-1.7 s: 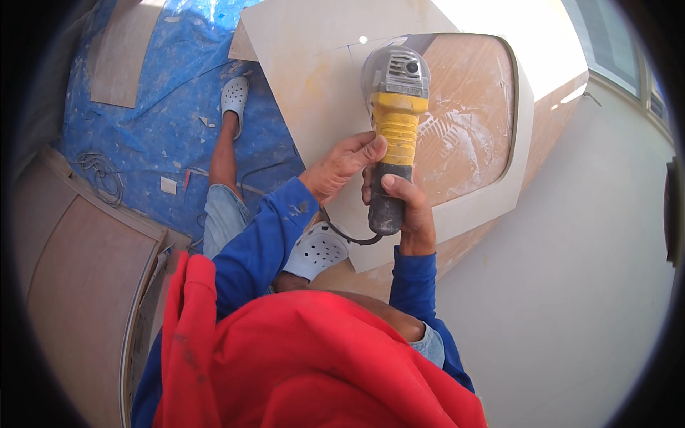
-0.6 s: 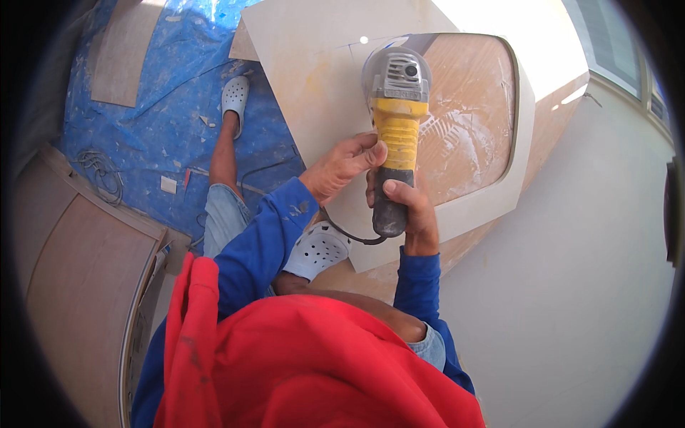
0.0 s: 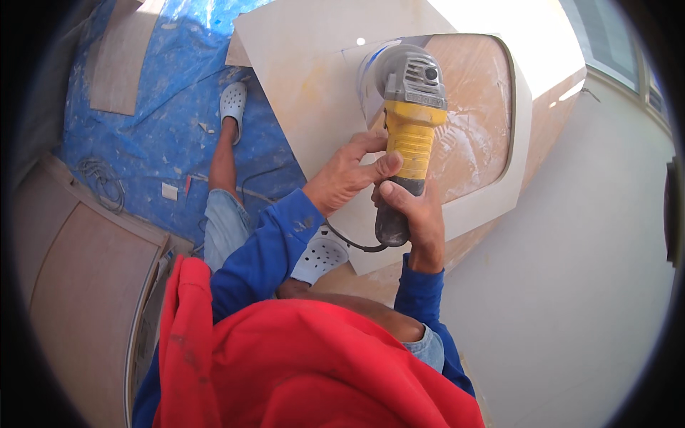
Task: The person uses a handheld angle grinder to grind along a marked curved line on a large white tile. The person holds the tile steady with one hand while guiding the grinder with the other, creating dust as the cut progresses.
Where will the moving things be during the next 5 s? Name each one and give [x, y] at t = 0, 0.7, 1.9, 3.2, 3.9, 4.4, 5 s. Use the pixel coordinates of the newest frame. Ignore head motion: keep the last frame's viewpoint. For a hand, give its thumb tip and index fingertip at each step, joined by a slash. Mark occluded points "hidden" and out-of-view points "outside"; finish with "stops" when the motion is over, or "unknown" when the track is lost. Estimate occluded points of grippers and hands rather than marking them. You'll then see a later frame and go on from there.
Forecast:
yellow and black angle grinder: [410, 139] [411, 120] [407, 122] [403, 126] [400, 126] stops
left hand: [395, 156]/[400, 147] [400, 135]/[408, 139] [398, 137]/[405, 139] [391, 138]/[401, 143] [389, 141]/[399, 143] stops
right hand: [382, 187]/[383, 160] [397, 160]/[386, 157] [390, 162]/[383, 160] [382, 168]/[380, 156] [379, 170]/[379, 155] stops

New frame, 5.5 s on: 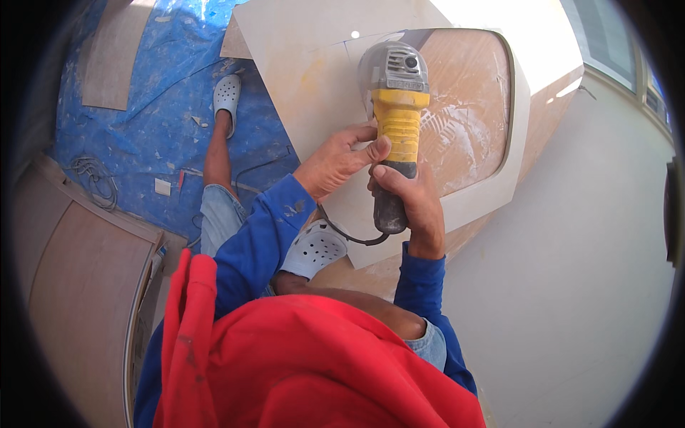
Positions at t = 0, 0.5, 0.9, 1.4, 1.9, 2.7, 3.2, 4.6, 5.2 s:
left hand: [391, 138]/[398, 138] [391, 142]/[396, 139] [391, 146]/[394, 140] [391, 150]/[392, 141] [391, 154]/[390, 141] [390, 156]/[389, 141] [392, 159]/[392, 143] [394, 151]/[395, 144] [394, 145]/[398, 139]
right hand: [376, 169]/[380, 145] [377, 172]/[380, 147] [376, 175]/[381, 147] [377, 179]/[382, 147] [377, 180]/[383, 149] [379, 182]/[386, 150] [381, 183]/[388, 152] [394, 182]/[390, 163] [396, 175]/[393, 157]

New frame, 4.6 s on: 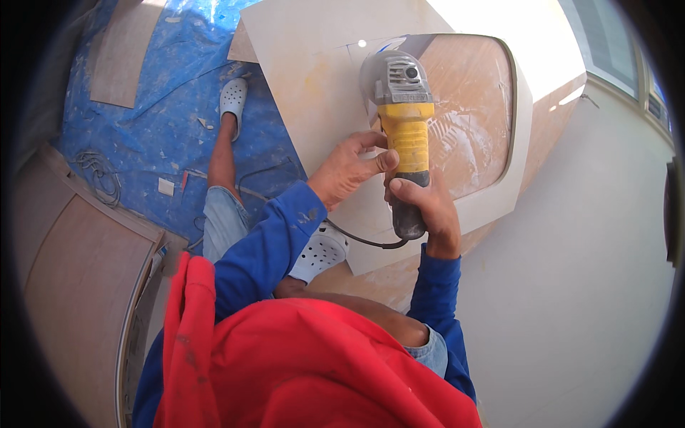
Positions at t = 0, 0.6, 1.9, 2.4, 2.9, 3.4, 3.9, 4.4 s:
left hand: [395, 153]/[397, 149] [394, 148]/[400, 144] [395, 151]/[397, 149] [397, 156]/[396, 148] [396, 160]/[393, 149] [395, 163]/[392, 147] stops

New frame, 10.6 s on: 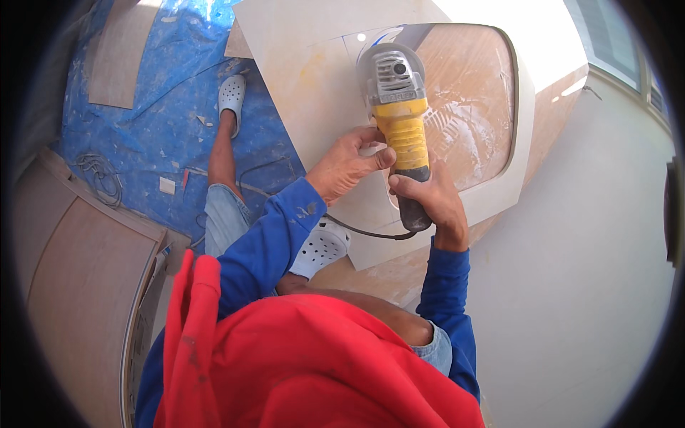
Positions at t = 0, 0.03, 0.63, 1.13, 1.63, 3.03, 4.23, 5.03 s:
yellow and black angle grinder: [405, 131] [405, 127] [404, 129] [404, 130] [404, 132] [404, 131] [406, 122] [408, 115]

